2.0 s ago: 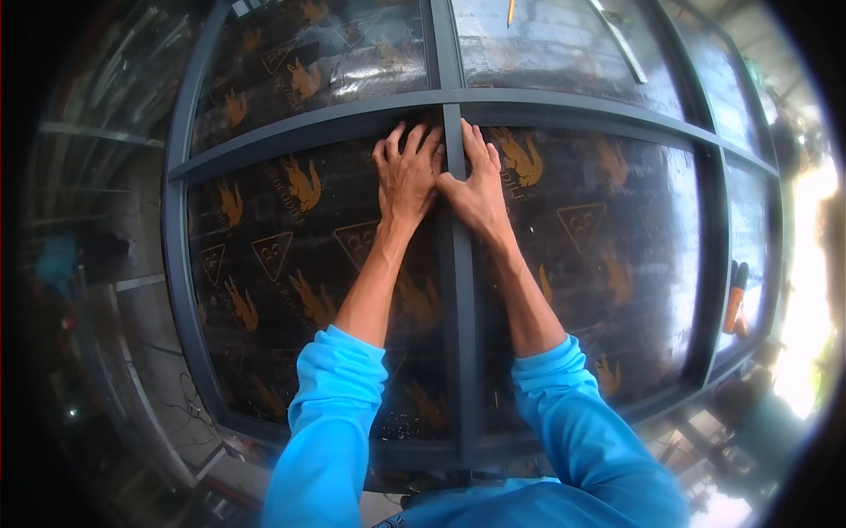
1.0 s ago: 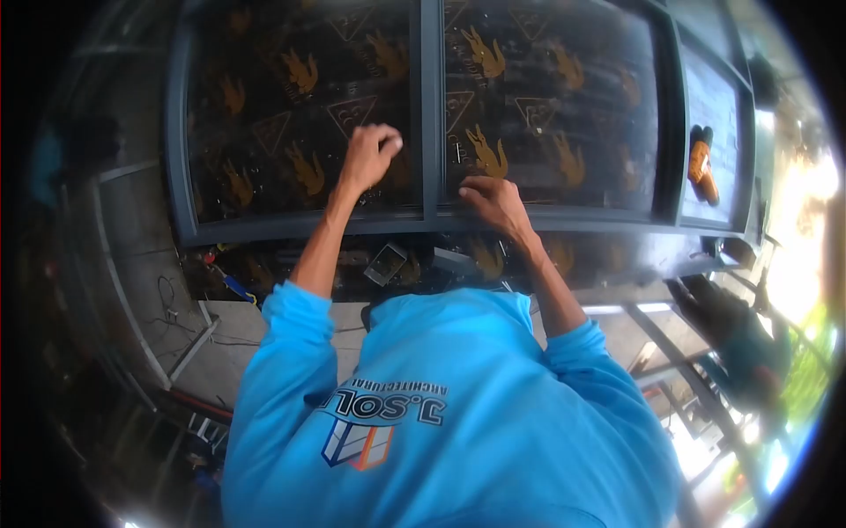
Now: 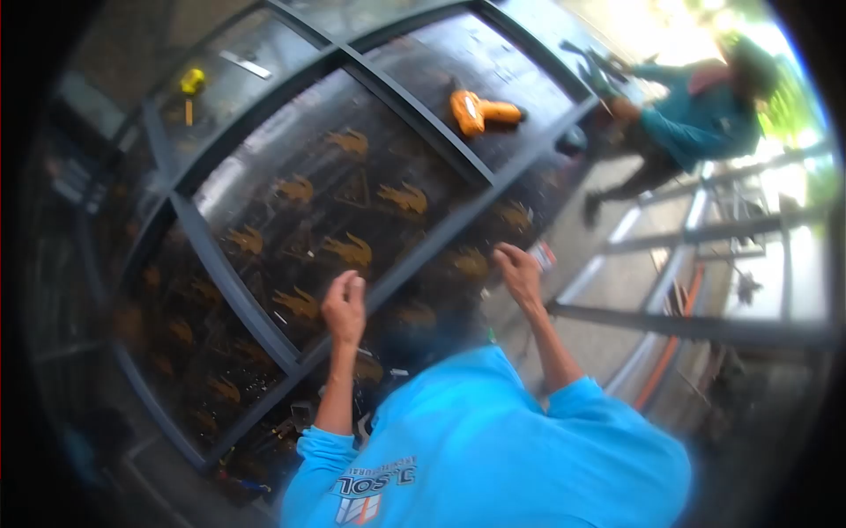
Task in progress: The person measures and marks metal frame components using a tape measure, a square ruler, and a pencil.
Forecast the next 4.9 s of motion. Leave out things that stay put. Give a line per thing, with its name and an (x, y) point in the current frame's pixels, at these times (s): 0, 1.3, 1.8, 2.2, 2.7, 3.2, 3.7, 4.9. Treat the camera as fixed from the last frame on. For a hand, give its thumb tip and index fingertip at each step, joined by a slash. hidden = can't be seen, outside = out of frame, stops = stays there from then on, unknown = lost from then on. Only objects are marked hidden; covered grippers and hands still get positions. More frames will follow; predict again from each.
right hand: (494, 253)/(497, 246) (478, 173)/(475, 156) (477, 176)/(474, 158) (478, 178)/(474, 160) (477, 175)/(474, 159) (480, 175)/(478, 159) (484, 176)/(484, 152) (598, 229)/(596, 233)

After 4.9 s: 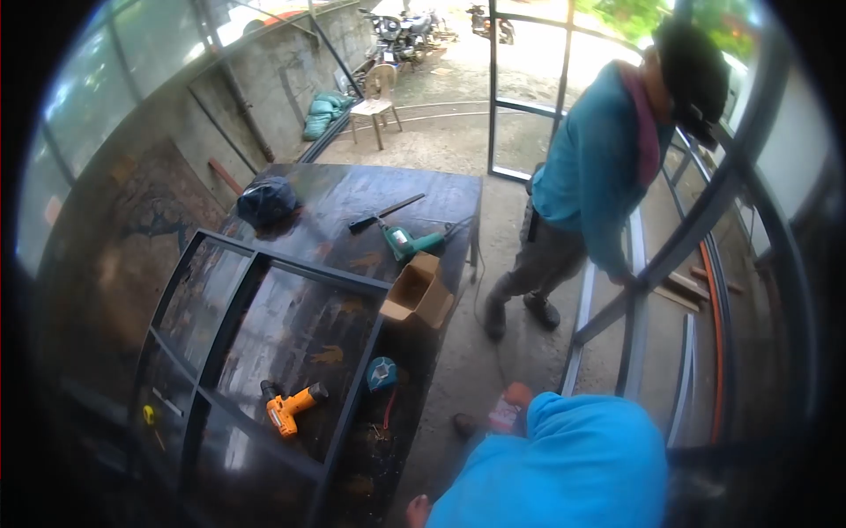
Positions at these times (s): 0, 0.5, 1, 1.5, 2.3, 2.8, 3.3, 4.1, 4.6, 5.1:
yellow tape measure: (148, 414) (148, 414) (148, 414) (148, 414) (148, 414) hidden hidden (166, 447) (173, 447) outside
yellow-orange pencil: (159, 438) (159, 438) (159, 438) (159, 438) (159, 438) hidden hidden (169, 441) (171, 443) outside
left hand: (420, 498)/(424, 502) outside outside outside (163, 462)/(164, 461) (167, 401)/(162, 399) unknown
right hand: (503, 399)/(506, 399) (448, 484)/(450, 478) outside outside (239, 476)/(228, 466) (247, 475)/(235, 463) unknown

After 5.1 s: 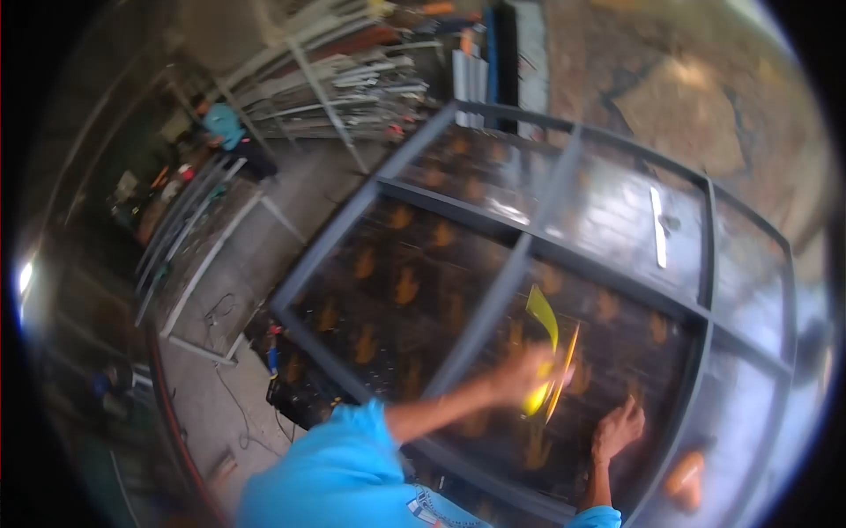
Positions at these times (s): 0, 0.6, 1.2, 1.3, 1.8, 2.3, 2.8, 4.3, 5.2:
yellow tape measure: (535, 393) outside outside outside hidden hidden outside outside outside
yellow-orange pencil: (563, 372) outside outside outside hidden hidden hidden outside outside
left hand: (573, 375)/(561, 379) outside outside outside outside unknown
right hand: (621, 412)/(634, 399) outside outside outside unknown

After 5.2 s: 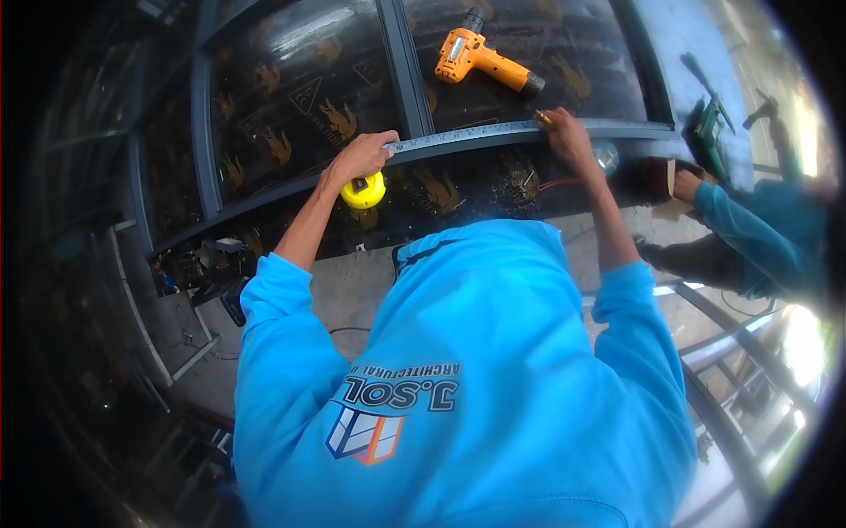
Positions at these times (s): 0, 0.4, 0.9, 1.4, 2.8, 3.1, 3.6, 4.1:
yellow-orange pencil: (543, 119) (545, 117) (419, 108) (418, 118) stops
right hand: (546, 124)/(539, 115) (544, 124)/(539, 110) (417, 125)/(437, 124) (415, 135)/(432, 134) (412, 136)/(433, 135) (417, 133)/(439, 134) (415, 136)/(432, 136) (417, 136)/(431, 135)

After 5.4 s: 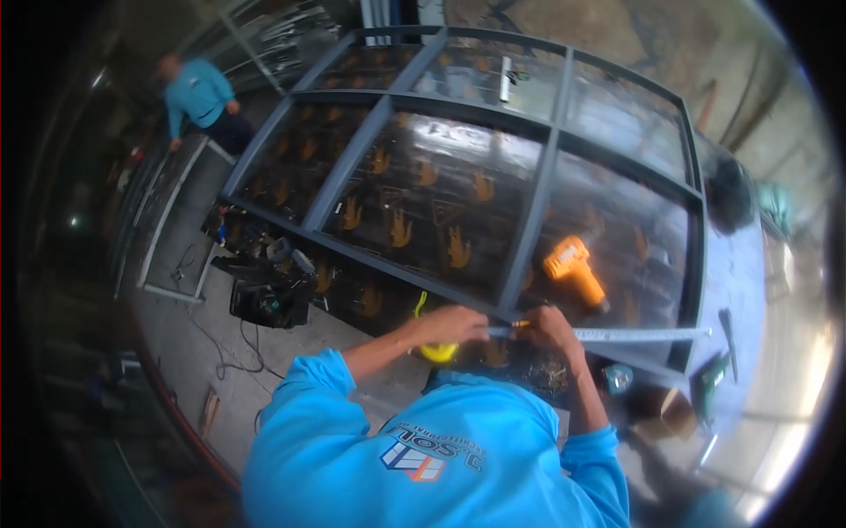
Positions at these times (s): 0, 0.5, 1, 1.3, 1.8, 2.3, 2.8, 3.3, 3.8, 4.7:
yellow tape measure: (439, 348) (442, 389) (401, 360) (309, 347) (336, 221) (367, 192) stops
yellow-orange pencil: (521, 323) (540, 321) hidden hidden hidden hidden (445, 112) (453, 81) (461, 49) (204, 280)
combination square ruler: (506, 79) (506, 79) (506, 79) (506, 79) (506, 79) (506, 79) (506, 79) (506, 79) (451, 47) (189, 270)
left hand: (486, 336)/(485, 328) (456, 352)/(444, 331) (380, 322)/(388, 325) (290, 321)/(302, 322) (289, 365)/(292, 367) (251, 249)/(250, 247) (314, 178)/(318, 156) (315, 176)/(316, 155) (314, 178)/(316, 156) (195, 282)/(203, 278)
right hand: (517, 335)/(522, 325) (512, 320)/(512, 320) (387, 381)/(388, 358) (310, 355)/(310, 341) (335, 222)/(339, 223) (368, 192)/(370, 186) (438, 115)/(447, 120) (502, 97)/(512, 98) (455, 56)/(460, 64) (199, 282)/(200, 260)

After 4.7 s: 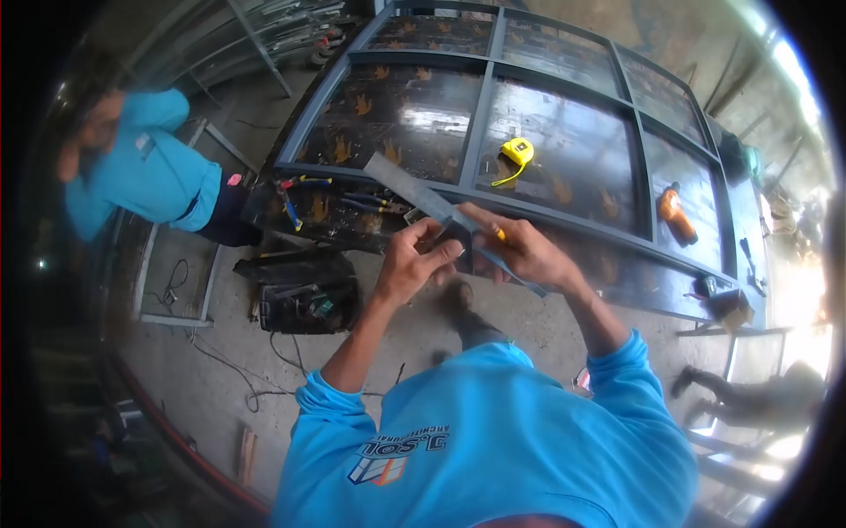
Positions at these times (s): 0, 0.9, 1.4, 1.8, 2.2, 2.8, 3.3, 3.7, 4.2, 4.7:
yellow-orange pencil: (498, 232) (566, 309) (619, 322) (589, 357) (551, 370) (546, 362) (566, 372) (523, 378) (629, 362) (658, 313)
combination square ruler: (449, 222) (511, 316) (568, 331) (539, 370) (524, 393) (523, 378) (481, 416) (487, 391) (621, 320) (667, 272)
left hand: (457, 243)/(453, 238) (517, 333)/(514, 333) (561, 340)/(558, 339) (547, 380)/(545, 369) (534, 391)/(531, 377) (517, 379)/(521, 365) (496, 417)/(502, 402) (471, 394)/(471, 384) (600, 331)/(595, 330) (648, 289)/(660, 253)
right hand: (481, 239)/(463, 205) (545, 325)/(515, 292) (594, 341)/(567, 310) (566, 380)/(538, 346) (547, 391)/(513, 360) (538, 385)/(508, 343) (553, 404)/(520, 386) (519, 397)/(500, 380) (620, 362)/(614, 359) (659, 304)/(653, 302)

